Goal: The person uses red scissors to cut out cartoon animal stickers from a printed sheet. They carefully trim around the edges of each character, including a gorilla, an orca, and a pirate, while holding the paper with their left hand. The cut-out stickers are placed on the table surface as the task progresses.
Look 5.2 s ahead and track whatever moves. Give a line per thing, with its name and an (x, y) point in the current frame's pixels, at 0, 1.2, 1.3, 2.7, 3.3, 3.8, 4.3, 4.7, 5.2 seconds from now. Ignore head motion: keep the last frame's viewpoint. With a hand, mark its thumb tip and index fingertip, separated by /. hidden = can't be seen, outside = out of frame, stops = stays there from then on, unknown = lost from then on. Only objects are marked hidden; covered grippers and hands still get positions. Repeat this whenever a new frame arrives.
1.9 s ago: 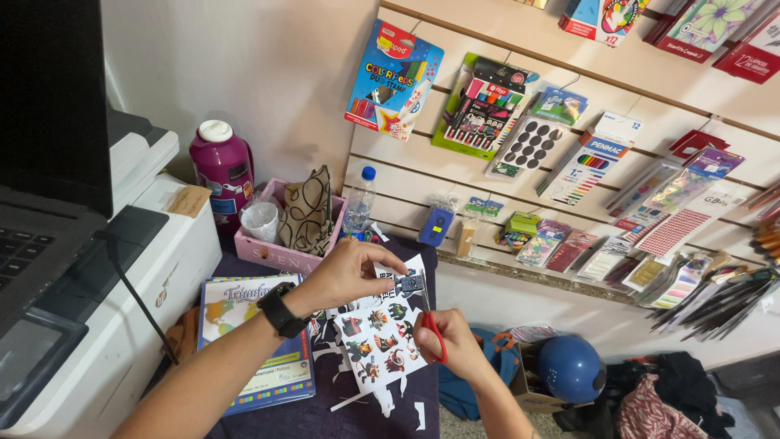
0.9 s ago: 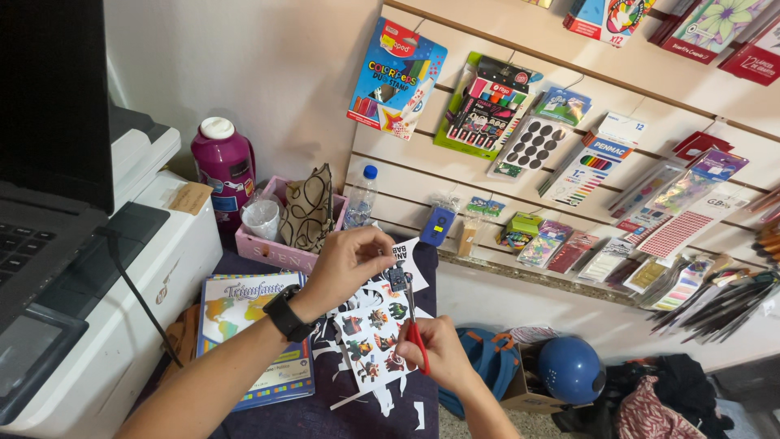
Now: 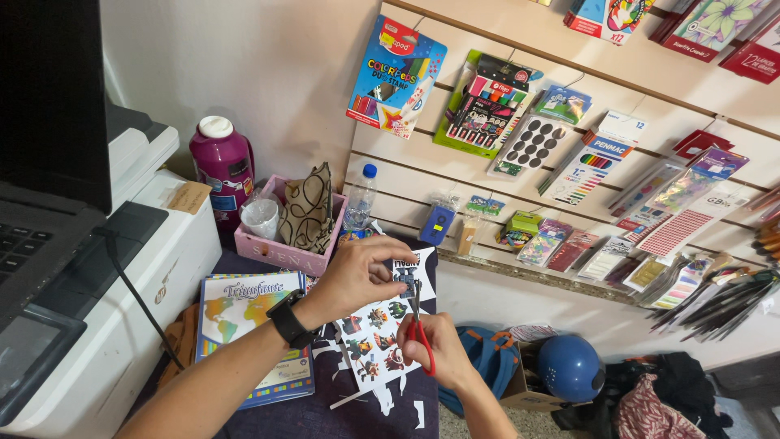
red-handled scissors: (417, 324) (431, 323) (432, 324) (428, 324) (426, 327) (424, 339) (424, 339) (428, 344) (422, 341)
gray character cutout with black lettering: (407, 273) (421, 286) (420, 286) (409, 274) (409, 281) (403, 293) (403, 294) (399, 303) (402, 303)
left hand: (406, 286)/(417, 263) (411, 290)/(416, 277) (412, 291)/(415, 279) (406, 274)/(410, 262) (406, 283)/(414, 268) (401, 292)/(414, 280) (400, 293)/(415, 280) (397, 302)/(414, 294) (392, 305)/(418, 296)
right hand: (402, 343)/(401, 354) (425, 333)/(401, 353) (427, 335)/(401, 352) (407, 337)/(414, 352) (407, 340)/(415, 357) (413, 363)/(418, 369) (415, 363)/(422, 371) (416, 379)/(439, 373) (408, 369)/(423, 372)

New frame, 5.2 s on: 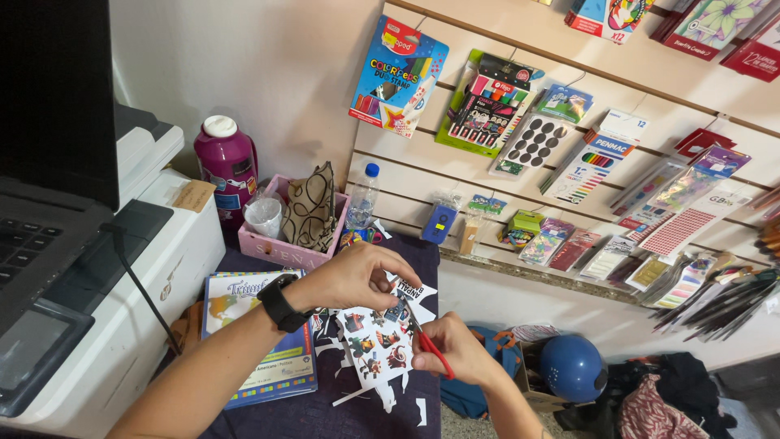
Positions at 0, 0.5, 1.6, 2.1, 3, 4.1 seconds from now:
red-handled scissors: (423, 335) (419, 326) (428, 314) (425, 318) (438, 320) (419, 320)
gray character cutout with black lettering: (403, 298) (411, 288) (435, 285) (429, 289) (423, 291) (396, 280)
left hand: (393, 300)/(419, 290) (401, 291)/(423, 275) (427, 299)/(429, 279) (423, 287)/(421, 277) (420, 292)/(429, 284) (403, 275)/(408, 243)
right hand: (409, 362)/(425, 366) (407, 343)/(410, 358) (425, 320)/(400, 336) (409, 321)/(410, 348) (422, 328)/(429, 346) (408, 330)/(412, 345)

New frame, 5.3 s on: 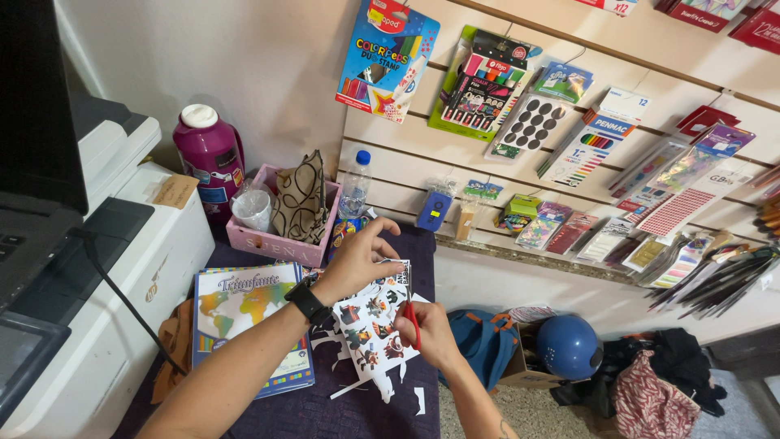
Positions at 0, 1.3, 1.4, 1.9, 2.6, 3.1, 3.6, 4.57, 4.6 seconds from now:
red-handled scissors: (409, 311) (420, 343) (420, 345) (446, 340) (446, 293) (480, 292) (410, 344) (413, 332) (413, 331)
cartoon animal sticker sheet: (375, 328) (375, 328) (375, 328) (383, 310) (396, 230) (384, 223) (412, 223) (419, 237) (420, 237)
left hand: (405, 269)/(398, 237) (313, 266)/(308, 249) (327, 273)/(325, 258) (352, 294)/(355, 288) (344, 264)/(339, 255) (373, 271)/(384, 242) (389, 277)/(406, 239) (397, 290)/(415, 249) (398, 291)/(416, 250)
right hand: (392, 318)/(397, 331) (424, 324)/(399, 351) (425, 324)/(400, 351) (428, 330)/(440, 327) (415, 284)/(438, 266) (457, 271)/(488, 250) (393, 364)/(396, 362) (390, 345)/(401, 353) (390, 345)/(402, 352)

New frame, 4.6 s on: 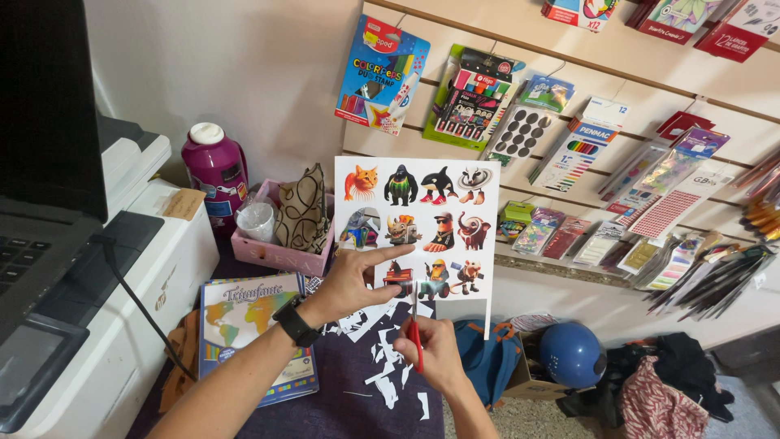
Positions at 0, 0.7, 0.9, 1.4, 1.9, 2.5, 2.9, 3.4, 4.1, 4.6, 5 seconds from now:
red-handled scissors: (413, 327) (418, 320) (420, 316) (422, 334) (435, 336) (432, 330) (431, 328) (428, 328) (431, 323) (429, 324) (454, 318)
cartoon animal sticker sheet: (416, 228) (426, 235) (427, 236) (411, 240) (424, 262) (429, 262) (429, 262) (426, 266) (426, 271) (435, 278) (414, 286)
left hand: (398, 288)/(414, 248) (402, 292)/(421, 256) (403, 296)/(423, 258) (397, 283)/(410, 259) (391, 302)/(423, 272) (394, 315)/(428, 283) (392, 314)/(427, 281) (392, 319)/(429, 289) (392, 308)/(422, 278) (394, 316)/(426, 288) (387, 310)/(400, 278)
right hand: (392, 339)/(403, 349) (396, 329)/(408, 343) (397, 324)/(411, 343) (417, 353)/(416, 371) (433, 355)/(440, 365) (421, 358)/(434, 352) (421, 355)/(440, 350) (416, 357)/(444, 347) (415, 347)/(419, 350) (412, 345)/(429, 351) (440, 338)/(451, 348)

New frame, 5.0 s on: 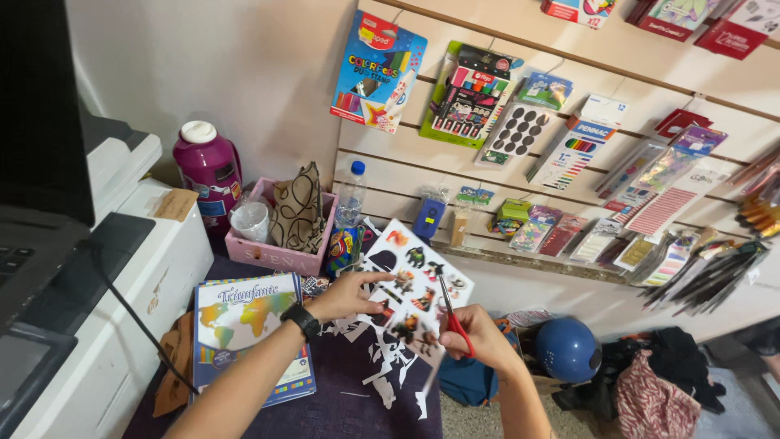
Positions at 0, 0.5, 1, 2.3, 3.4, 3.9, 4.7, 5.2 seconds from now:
red-handled scissors: (452, 320) (432, 325) (422, 337) (425, 332) (424, 331) (422, 333) (419, 310) (423, 311)
cartoon animal sticker sheet: (412, 288) (385, 325) stops
red character cutout: (380, 302) (367, 296) (394, 298) (398, 301) (393, 301) (387, 303) (397, 277) (403, 280)
left hand: (384, 311)/(397, 278) (366, 300)/(361, 278) (387, 309)/(401, 291) (392, 309)/(416, 285) (381, 308)/(409, 290) (375, 312)/(406, 294) (404, 280)/(390, 288) (411, 280)/(405, 294)
right hand: (438, 340)/(449, 350) (427, 341)/(418, 349) (415, 361)/(419, 359) (417, 356)/(421, 358) (415, 360)/(429, 356) (413, 365)/(435, 356) (398, 322)/(410, 334) (409, 324)/(400, 336)

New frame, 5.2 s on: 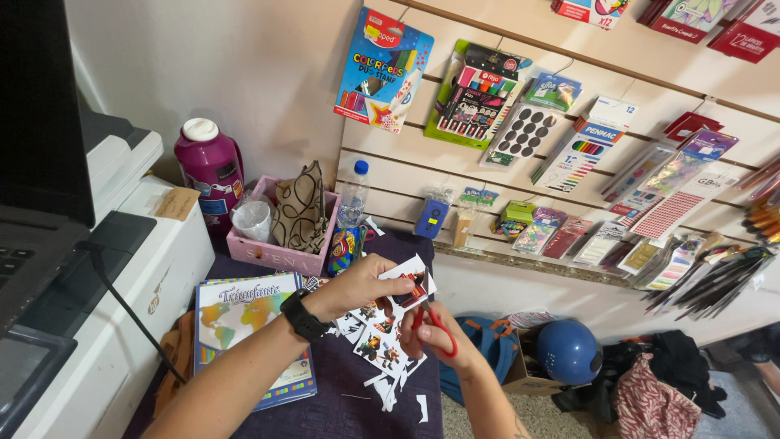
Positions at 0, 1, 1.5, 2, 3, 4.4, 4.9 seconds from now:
left hand: (417, 285)/(410, 299) (424, 287)/(398, 306) (423, 285)/(393, 299) (409, 274)/(405, 289) (413, 284)/(405, 302) (401, 264)/(379, 270) (402, 293)/(380, 292)
right hand: (414, 330)/(404, 341) (401, 319)/(401, 338) (402, 321)/(411, 338) (407, 322)/(421, 344) (405, 331)/(411, 348) (403, 335)/(431, 356) (400, 338)/(422, 360)

